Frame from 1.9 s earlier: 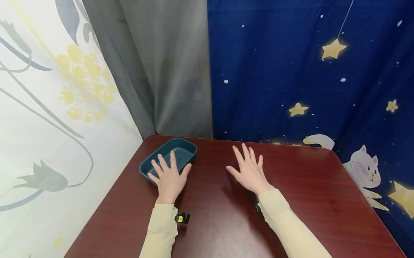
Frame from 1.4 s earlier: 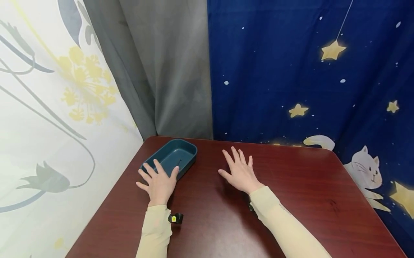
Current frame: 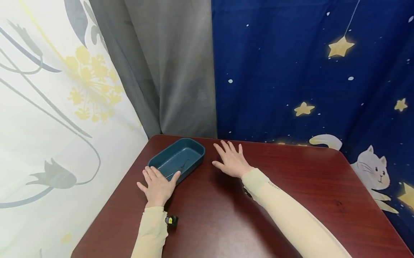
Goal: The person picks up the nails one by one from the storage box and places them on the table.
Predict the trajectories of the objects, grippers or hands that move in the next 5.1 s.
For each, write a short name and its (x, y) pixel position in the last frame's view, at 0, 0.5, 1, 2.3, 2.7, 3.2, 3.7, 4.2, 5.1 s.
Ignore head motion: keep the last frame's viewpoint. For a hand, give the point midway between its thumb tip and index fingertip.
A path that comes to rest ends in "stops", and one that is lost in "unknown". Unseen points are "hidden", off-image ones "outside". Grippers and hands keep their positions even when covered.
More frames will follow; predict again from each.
dark teal plastic storage box: (176, 162) (182, 163) (188, 163) (204, 164) (214, 165) (224, 168) (234, 173) (238, 178) (239, 179)
left hand: (161, 170) (164, 170) (168, 169) (183, 167) (192, 166) (202, 167) (210, 171) (214, 176) (216, 180)

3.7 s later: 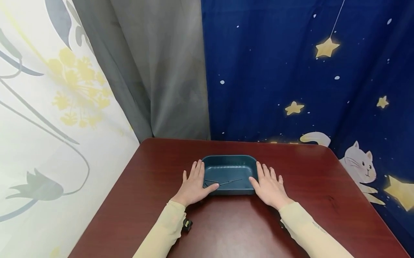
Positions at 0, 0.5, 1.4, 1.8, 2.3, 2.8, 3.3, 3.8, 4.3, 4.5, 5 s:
thin metal nail: (214, 182) (214, 182) (214, 182) (214, 182) (214, 182) (219, 187) (220, 183) (220, 177) (216, 170) (212, 168) (200, 163)
left hand: (206, 174) (210, 178) (212, 182) (209, 185) (207, 183) (209, 181) (210, 186) (212, 181) (206, 173) (202, 170) (191, 167)

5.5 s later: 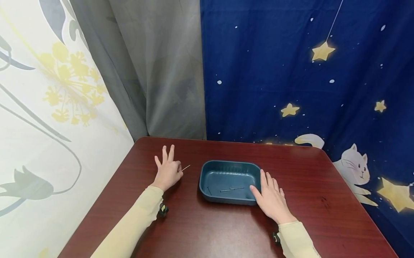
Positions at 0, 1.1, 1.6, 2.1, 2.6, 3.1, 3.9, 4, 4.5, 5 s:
thin metal nail: (208, 191) (208, 191) (208, 191) (208, 191) hidden hidden (216, 190) (216, 190) (216, 188) (217, 180)
left hand: (176, 173) (174, 178) (188, 168) (205, 176) (205, 184) (205, 188) (206, 187) (206, 187) (206, 186) (207, 183)

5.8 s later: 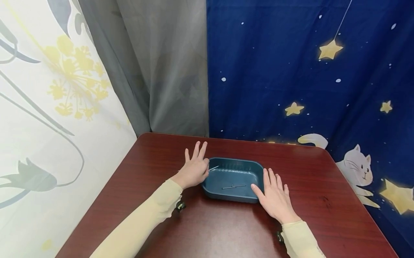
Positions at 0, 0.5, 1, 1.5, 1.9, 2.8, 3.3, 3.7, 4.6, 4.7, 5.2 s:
thin metal nail: (213, 168) (202, 165) (191, 168) (183, 170) (184, 171) (184, 170) hidden hidden (184, 170) stops
left hand: (203, 170) (193, 167) (182, 170) (175, 173) (174, 175) (175, 173) (186, 168) (202, 170) (211, 190) stops

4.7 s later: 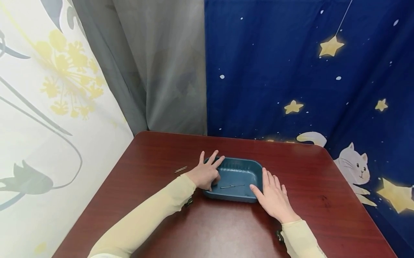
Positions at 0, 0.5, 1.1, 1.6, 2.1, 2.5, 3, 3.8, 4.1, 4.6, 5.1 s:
thin metal nail: (226, 187) (226, 187) (226, 187) (228, 186) (228, 183) (229, 180) (220, 178) (200, 170) (192, 170) (184, 172) (182, 173)
left hand: (209, 190) (212, 191) (220, 191) (219, 187) (219, 185) (219, 182) (209, 180) (189, 174) (181, 175) (173, 177) (172, 177)

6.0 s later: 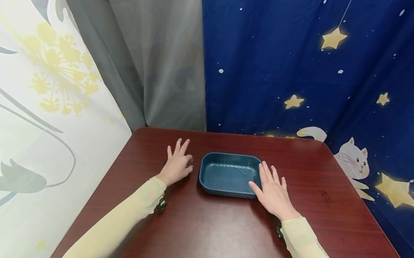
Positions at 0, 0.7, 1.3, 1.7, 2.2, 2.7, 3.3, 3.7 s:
thin metal nail: hidden hidden hidden hidden hidden (247, 189) (244, 186) (238, 185)
left hand: (188, 166) (218, 183) (232, 189) (237, 190) (239, 192) (239, 190) (235, 184) (230, 180)

